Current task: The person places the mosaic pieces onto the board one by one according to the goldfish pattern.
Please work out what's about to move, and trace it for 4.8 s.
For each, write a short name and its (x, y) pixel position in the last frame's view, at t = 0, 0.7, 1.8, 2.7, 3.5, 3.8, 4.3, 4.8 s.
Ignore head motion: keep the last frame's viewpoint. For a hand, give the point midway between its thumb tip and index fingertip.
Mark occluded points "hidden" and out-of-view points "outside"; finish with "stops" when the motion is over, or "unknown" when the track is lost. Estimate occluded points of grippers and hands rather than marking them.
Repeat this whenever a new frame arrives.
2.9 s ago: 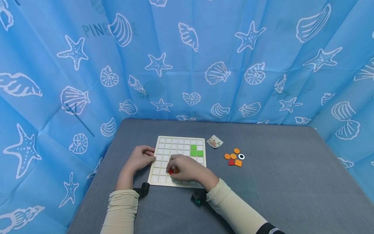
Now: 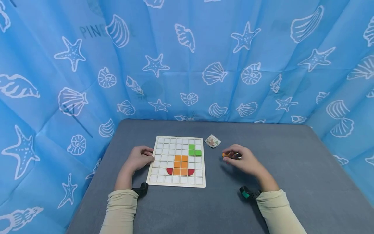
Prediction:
black and white eye mosaic piece: (239, 155) (239, 155) (239, 155) (240, 155) (227, 149) (204, 152) (173, 161) (170, 164)
right hand: (227, 156) (243, 162) (244, 156) (244, 156) (231, 151) (207, 153) (176, 163) (173, 166)

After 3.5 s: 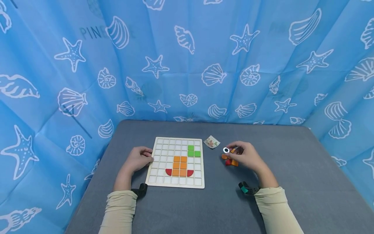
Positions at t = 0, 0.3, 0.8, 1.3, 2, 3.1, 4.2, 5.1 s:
black and white eye mosaic piece: (226, 150) (203, 153) (172, 162) (169, 165) stops
right hand: (230, 152) (207, 154) (175, 164) (172, 167) (173, 164) (239, 158) (239, 163) (240, 163)

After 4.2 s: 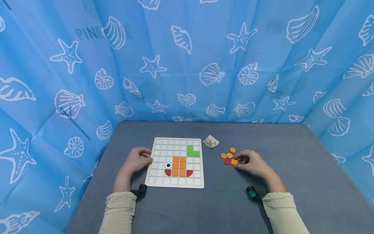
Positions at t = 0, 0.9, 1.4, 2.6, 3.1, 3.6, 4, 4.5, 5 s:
orange square mosaic piece: (234, 162) (236, 161) (225, 155) (170, 158) stops
right hand: (238, 163) (239, 162) (230, 156) (173, 160) (173, 159) (173, 158) (187, 153) (221, 153) (232, 159)

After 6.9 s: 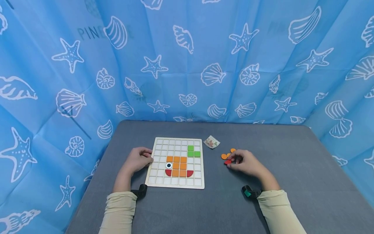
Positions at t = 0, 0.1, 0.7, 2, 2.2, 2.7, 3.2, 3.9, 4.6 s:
red quarter-circle mosaic piece: (228, 162) (227, 162) (219, 157) (171, 153) stops
right hand: (232, 163) (232, 163) (222, 160) (174, 154) (174, 153) (173, 153) (180, 150) (230, 145) (236, 151)

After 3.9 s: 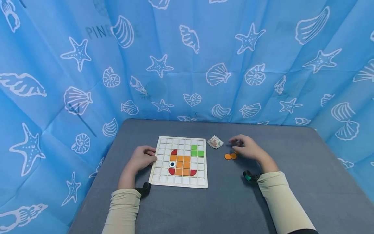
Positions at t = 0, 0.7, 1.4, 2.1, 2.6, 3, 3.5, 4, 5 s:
orange round mosaic piece: (237, 151) (237, 151) (237, 151) (214, 148) (179, 159) (167, 167) (165, 169) stops
right hand: (234, 145) (240, 152) (240, 151) (217, 149) (179, 162) (169, 169) (167, 171) (166, 172) (191, 155)

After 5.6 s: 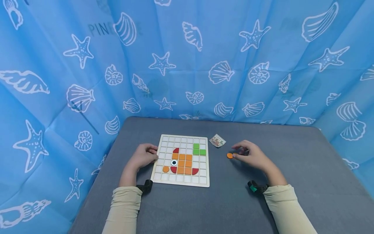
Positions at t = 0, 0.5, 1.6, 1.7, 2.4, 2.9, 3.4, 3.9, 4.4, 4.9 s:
orange round mosaic piece: (236, 155) (236, 155) (236, 155) (236, 155) (230, 152) (206, 153) (178, 157) (164, 159) (162, 160) (161, 161)
right hand: (236, 152) (239, 155) (239, 156) (239, 156) (233, 154) (208, 155) (179, 159) (166, 161) stops

